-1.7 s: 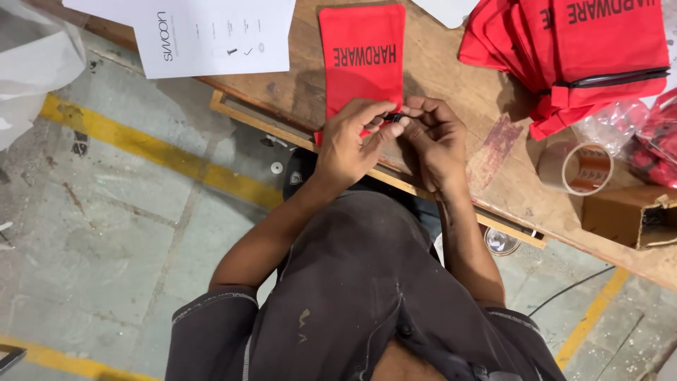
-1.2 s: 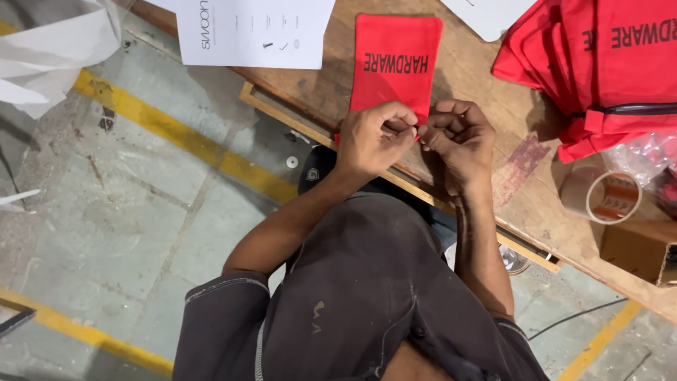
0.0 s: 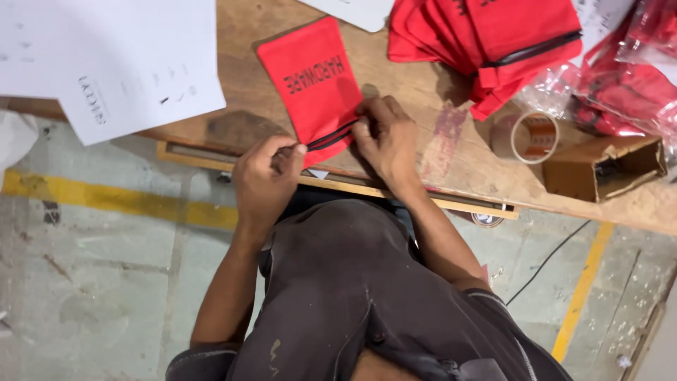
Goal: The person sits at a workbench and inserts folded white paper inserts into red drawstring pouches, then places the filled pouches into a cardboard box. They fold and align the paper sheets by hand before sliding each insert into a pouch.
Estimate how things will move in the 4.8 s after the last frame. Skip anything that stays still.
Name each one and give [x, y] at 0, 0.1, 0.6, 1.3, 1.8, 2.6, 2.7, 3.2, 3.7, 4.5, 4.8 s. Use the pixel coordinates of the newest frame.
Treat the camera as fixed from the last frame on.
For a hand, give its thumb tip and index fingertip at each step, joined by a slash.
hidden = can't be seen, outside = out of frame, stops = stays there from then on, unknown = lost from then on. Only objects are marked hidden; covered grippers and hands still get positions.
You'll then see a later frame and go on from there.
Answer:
red HARDWARE zip pouch: [313, 90] [312, 89] [305, 77] stops
white Swoon sheet with hardware diagrams: [143, 53] [143, 53] [143, 53] [153, 25] [149, 28] [135, 21] [134, 17] [107, 64] [25, 99] [113, 89] [190, 142]
white Swoon care text sheet: hidden hidden hidden hidden hidden hidden hidden hidden outside outside [105, 64]
left hand: [302, 147]/[293, 144] [283, 137]/[274, 135] [214, 124]/[170, 100] [128, 110]/[79, 126] [122, 109]/[76, 120] [116, 107]/[74, 111] [113, 106]/[86, 110] [66, 140]/[14, 145] [62, 175]/[44, 179] [74, 144]/[61, 131] [44, 135]/[66, 123]
right hand: [361, 119]/[362, 111] [362, 119]/[362, 109] [354, 111]/[357, 104] [355, 102]/[361, 98] [359, 103]/[367, 102] [354, 100]/[362, 99] [354, 99]/[362, 98] [339, 88]/[343, 76] outside outside outside

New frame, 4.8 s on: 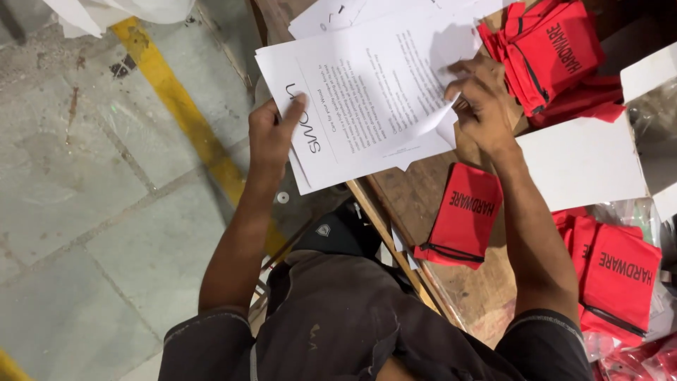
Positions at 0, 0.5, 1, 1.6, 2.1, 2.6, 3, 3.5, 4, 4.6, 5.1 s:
white Swoon sheet with hardware diagrams: [349, 175] [372, 167] [367, 161] [372, 164] [381, 169] [343, 135] [327, 139] [325, 134] [311, 141] [297, 142] [421, 154]
white Swoon care text sheet: [365, 95] [371, 91] [362, 79] [359, 117] [360, 137] [331, 49] [327, 56] [334, 53] [350, 58] [476, 76] [460, 180]
white Swoon care text sheet: hidden hidden hidden [388, 40] [363, 53] [495, 7] outside outside hidden hidden hidden
left hand: [294, 97]/[306, 99] [316, 99]/[314, 105] [279, 98]/[281, 138] [286, 95]/[285, 136] [299, 94]/[296, 133] [260, 97]/[271, 133] [250, 92]/[265, 126] [265, 91]/[270, 126] [275, 96]/[272, 88] [253, 174]/[250, 160] [385, 109]/[389, 24]
right hand: [461, 109]/[448, 97] [444, 87]/[455, 68] [460, 72]/[462, 68] [478, 60]/[477, 63] [446, 89]/[445, 81] [530, 33]/[527, 16] outside outside [434, 46]/[447, 47] [530, 107]/[527, 109] [487, 150]/[481, 140]

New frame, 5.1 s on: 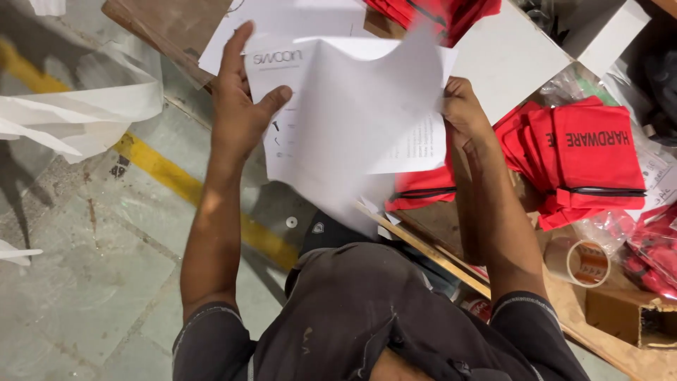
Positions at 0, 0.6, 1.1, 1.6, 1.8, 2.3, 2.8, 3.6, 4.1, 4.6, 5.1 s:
white Swoon sheet with hardware diagrams: [349, 122] [158, 162] [373, 97] [366, 114] [367, 117] [368, 114] [385, 90] [368, 106] [350, 118] [332, 122] [332, 126]
white Swoon care text sheet: [413, 132] [365, 123] [432, 136] [369, 143] [370, 130] [368, 119] [385, 91] [368, 106] [350, 118] [332, 122] [332, 126]
left hand: [299, 98]/[265, 30] [350, 85]/[345, 39] [349, 90]/[356, 60] [310, 106]/[312, 70] [303, 112]/[319, 82] [315, 115]/[278, 72] [311, 99]/[295, 92] [299, 112]/[302, 110] [301, 123]/[315, 129] [297, 119]/[315, 136] [313, 126]/[302, 115]
right hand: [421, 95]/[413, 90] [420, 105]/[412, 103] [423, 111]/[416, 103] [426, 108]/[415, 101] [435, 99]/[417, 102] [423, 108]/[423, 99] [456, 88]/[462, 75] [459, 106]/[463, 93] [408, 137]/[406, 108] [340, 192]/[333, 158] [327, 152]/[339, 101]

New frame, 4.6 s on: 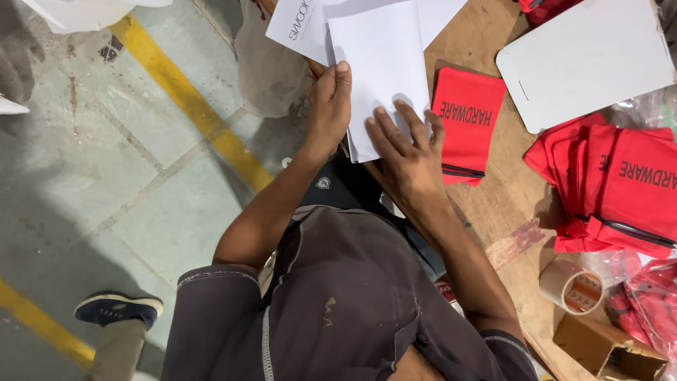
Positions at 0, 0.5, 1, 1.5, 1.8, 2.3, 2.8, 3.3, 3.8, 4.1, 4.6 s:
white Swoon sheet with hardware diagrams: [381, 79] [377, 84] [380, 90] [382, 92] [378, 90] [385, 92] [458, 71] [416, 80] [409, 81] stops
white Swoon care text sheet: [381, 79] [377, 84] [380, 90] [382, 92] [378, 90] [385, 92] [458, 71] [416, 80] [409, 81] stops
left hand: [342, 63]/[353, 90] [356, 77]/[347, 60] [356, 84]/[330, 31] [358, 86]/[344, 50] [368, 96]/[348, 50] [366, 98]/[345, 54] [388, 100]/[354, 29] [402, 118]/[379, 69] [395, 111]/[376, 69] [403, 121]/[374, 66] [402, 122]/[404, 86]
right hand: [364, 161]/[370, 121] [366, 113]/[395, 56] [368, 107]/[400, 50] [380, 61]/[408, 15] [380, 63]/[408, 22] [405, 167]/[425, 136] [479, 92]/[473, 89] [442, 137]/[433, 97] [431, 129]/[418, 97] [438, 131]/[420, 98] [454, 143]/[449, 100]

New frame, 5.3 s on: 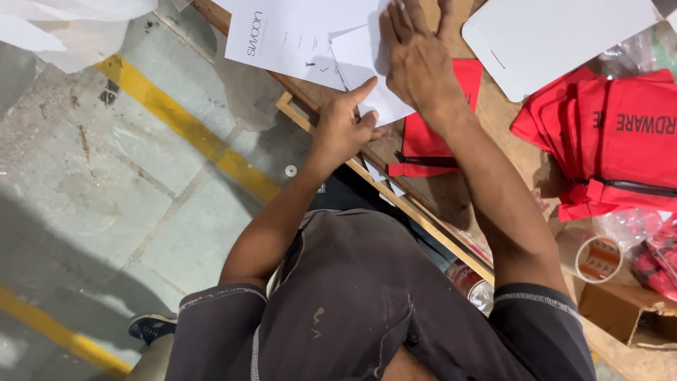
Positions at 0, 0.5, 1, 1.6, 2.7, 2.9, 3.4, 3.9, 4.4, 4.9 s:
red HARDWARE zip pouch: [436, 125] [436, 125] [457, 123] [436, 130] [487, 123] [479, 119] [477, 123] [456, 120] [475, 121] [459, 117]
white Swoon sheet with hardware diagrams: [372, 72] [455, 92] [480, 216] [458, 195] [431, 197] [445, 195] [451, 191] [453, 179] stops
white Swoon care text sheet: [372, 72] [455, 92] [480, 216] [458, 195] [431, 197] [445, 195] [451, 191] [453, 179] stops
left hand: [373, 111]/[375, 77] [382, 118]/[429, 83] [425, 163]/[434, 150] [429, 160]/[428, 154] [463, 163]/[473, 160] [443, 163]/[463, 155] [417, 167]/[428, 148] [459, 163]/[469, 139] [431, 167]/[448, 156] [433, 170]/[455, 156]
right hand: [399, 58]/[393, 14] [480, 82]/[498, 55] [488, 237]/[550, 217] [442, 220]/[451, 197] [418, 227]/[424, 194] [434, 210]/[447, 188] [449, 206]/[454, 188] [440, 200]/[446, 183] [443, 194]/[445, 183] [439, 202]/[438, 194]

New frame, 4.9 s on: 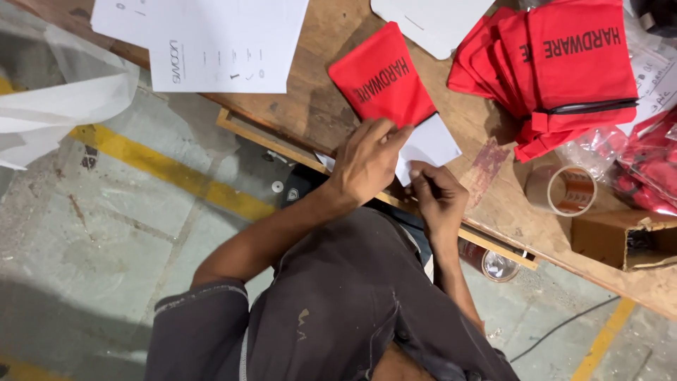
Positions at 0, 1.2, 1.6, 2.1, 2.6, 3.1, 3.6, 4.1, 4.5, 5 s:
red HARDWARE zip pouch: [382, 85] [391, 92] [388, 102] [387, 115] [387, 115] [390, 103] [403, 120] [596, 42] [550, 46] [550, 46]
left hand: [394, 143]/[410, 123] [404, 147]/[410, 136] [404, 150]/[409, 140] [395, 146]/[415, 118] [389, 143]/[405, 118] [361, 144]/[388, 119] [386, 142]/[408, 134] [358, 125]/[375, 114] [295, 86]/[231, 50] [268, 76]/[242, 49]
right hand: [414, 173]/[413, 165] [418, 163]/[458, 140] [410, 151]/[409, 152] [450, 156]/[466, 140] [400, 173]/[403, 158] [396, 161]/[400, 154] [415, 179]/[426, 143] [607, 106]/[604, 73] [541, 133]/[545, 90] [408, 124]/[395, 102]

